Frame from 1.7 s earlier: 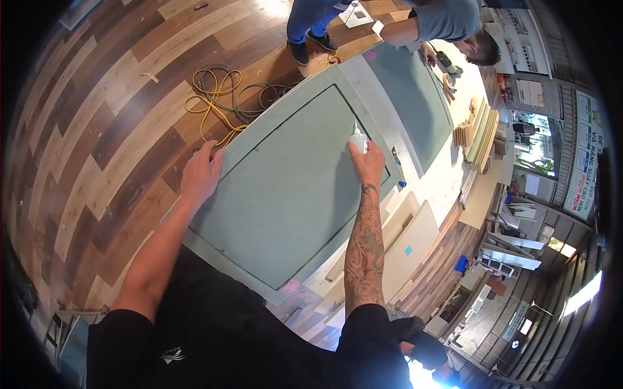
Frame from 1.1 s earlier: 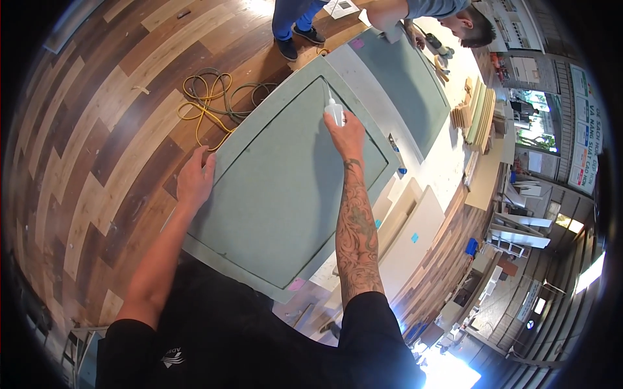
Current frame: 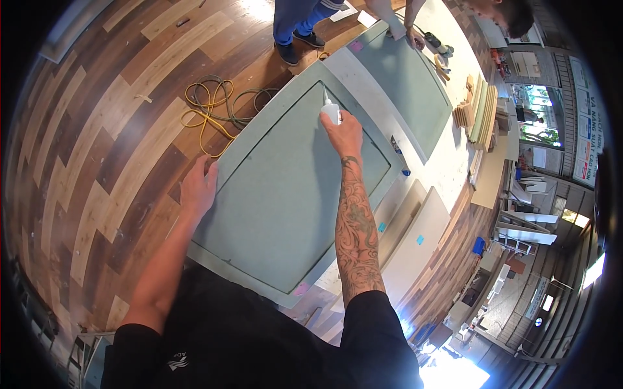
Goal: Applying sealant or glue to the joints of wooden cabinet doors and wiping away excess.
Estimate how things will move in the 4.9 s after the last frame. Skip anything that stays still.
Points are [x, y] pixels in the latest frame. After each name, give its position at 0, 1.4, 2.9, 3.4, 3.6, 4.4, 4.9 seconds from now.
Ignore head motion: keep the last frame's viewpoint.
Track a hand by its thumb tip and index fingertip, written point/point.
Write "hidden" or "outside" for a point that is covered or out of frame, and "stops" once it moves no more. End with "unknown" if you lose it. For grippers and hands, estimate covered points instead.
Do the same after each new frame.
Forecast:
white plastic glue bottle: [331, 113] [330, 256] [333, 264] stops
grey-green cabinet door: [287, 190] [287, 190] [271, 185] [313, 203] [366, 219] [390, 276] [384, 260]
left hand: [214, 166]/[207, 157] [177, 180]/[177, 186] [165, 175]/[174, 165] [185, 185]/[192, 175] [252, 196]/[251, 179] [347, 288]/[344, 284] [335, 300]/[323, 280]
right hand: [323, 115]/[336, 118] [322, 246]/[336, 250] [334, 241]/[327, 232] [361, 262]/[347, 261] [397, 278]/[381, 277] [399, 308]/[393, 305] [409, 287]/[398, 286]

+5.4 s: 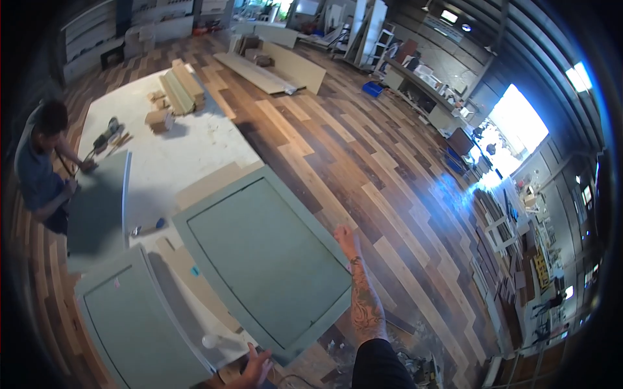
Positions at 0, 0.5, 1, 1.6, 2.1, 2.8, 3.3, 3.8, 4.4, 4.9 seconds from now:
grey-green cabinet door: [268, 261] [229, 253] stops
small pink and white sticker: [117, 283] [117, 283] [117, 283] [118, 271] [118, 270] [118, 272] [117, 271] [118, 271] [122, 267] [125, 262]
left hand: [267, 351]/[248, 344] [141, 373]/[144, 369] [107, 353]/[103, 348] [113, 348]/[107, 345] stops
right hand: [337, 224]/[335, 230] [332, 280]/[331, 276] [159, 340]/[157, 331] [128, 267]/[132, 262] [128, 267]/[131, 266] [130, 269]/[130, 266] [131, 267]/[131, 265] [129, 266]/[133, 266] [133, 261]/[138, 261] [134, 251]/[140, 253]

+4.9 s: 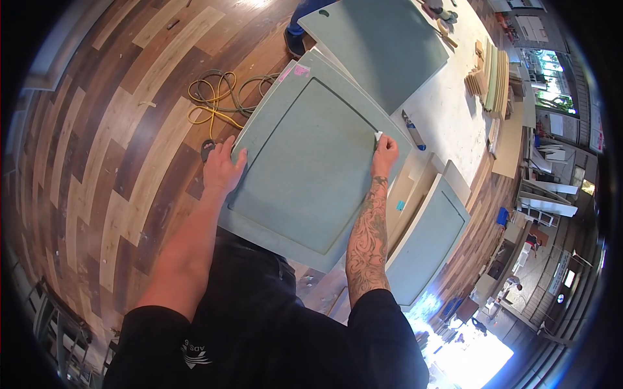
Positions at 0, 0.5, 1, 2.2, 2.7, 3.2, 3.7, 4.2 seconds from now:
small pink and white sticker: [378, 135] [351, 220] [278, 293] hidden hidden hidden hidden hidden
orange air blow gun: hidden hidden hidden [211, 229] [211, 229] [211, 229] [209, 235] [207, 296]
left hand: [243, 152]/[231, 137] [236, 145]/[229, 134] [235, 124]/[221, 120] [178, 238]/[169, 223] [170, 235]/[163, 222] [162, 235]/[157, 221] [157, 253]/[154, 238] [182, 280]/[186, 256]
right hand: [383, 133]/[380, 137] [340, 214]/[341, 207] [273, 297]/[273, 297] [214, 224]/[216, 224] [213, 244]/[215, 245] [207, 247]/[207, 247] [203, 228]/[202, 228] [215, 298]/[215, 295]

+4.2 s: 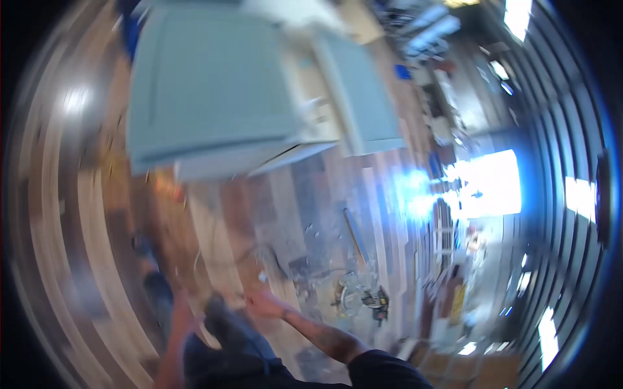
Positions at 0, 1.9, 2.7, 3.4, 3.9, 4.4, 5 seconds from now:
orange air blow gun: [237, 299] [203, 79] [204, 121] [207, 54] [205, 36] [205, 32] [250, 38]
left hand: [206, 317]/[187, 288] [231, 76]/[197, 67] [138, 120]/[143, 127] [88, 139]/[93, 143] [74, 165]/[77, 166] [85, 219]/[88, 223] [81, 231]/[85, 235]
right hand: [250, 300]/[248, 298] [216, 110]/[215, 102] [213, 153]/[224, 167] [208, 66]/[220, 81] [201, 42]/[211, 52] [204, 35]/[215, 45] [246, 42]/[256, 53]

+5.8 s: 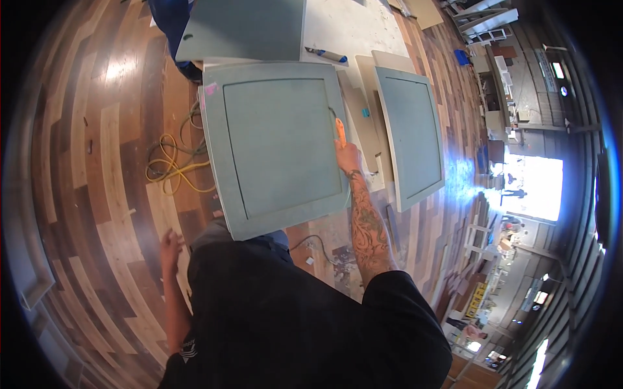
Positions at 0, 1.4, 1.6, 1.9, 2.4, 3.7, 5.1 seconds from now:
orange air blow gun: [340, 131] [314, 230] [297, 232] [285, 233] [267, 166] [278, 164] [142, 223]
left hand: [175, 233]/[172, 228] [236, 201]/[215, 169] [236, 201]/[215, 168] [236, 202]/[215, 170] [239, 205]/[217, 169] [227, 199]/[211, 166] [162, 239]/[157, 234]
right hand: [334, 141]/[341, 150] [316, 239]/[324, 248] [300, 242]/[309, 246] [288, 241]/[298, 244] [269, 176]/[281, 186] [273, 176]/[277, 174] [348, 192]/[349, 192]

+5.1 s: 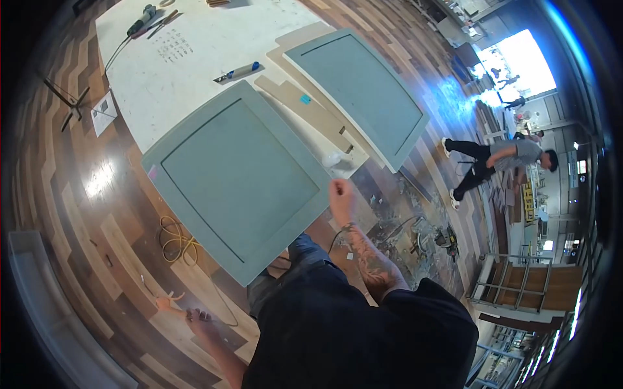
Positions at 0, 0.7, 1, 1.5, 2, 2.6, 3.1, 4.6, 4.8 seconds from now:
white plastic glue bottle: [332, 160] [346, 148] [297, 136] [236, 175] [225, 190] [200, 180] [190, 181] [195, 186] [196, 186]
orange air blow gun: [167, 304] [185, 260] [180, 248] [203, 260] [201, 269] [200, 280] stops
left hand: [191, 308]/[187, 306] [198, 269]/[201, 271] [196, 258]/[196, 263] [213, 272]/[207, 275] [211, 290]/[204, 295] [196, 223]/[187, 230] stops
right hand: [329, 184]/[331, 182] [328, 155]/[336, 142] [288, 149]/[292, 127] [227, 186]/[229, 164] [221, 200]/[220, 181] [192, 186]/[198, 175] [181, 185]/[194, 182] [187, 189]/[199, 183] [188, 190]/[199, 183]

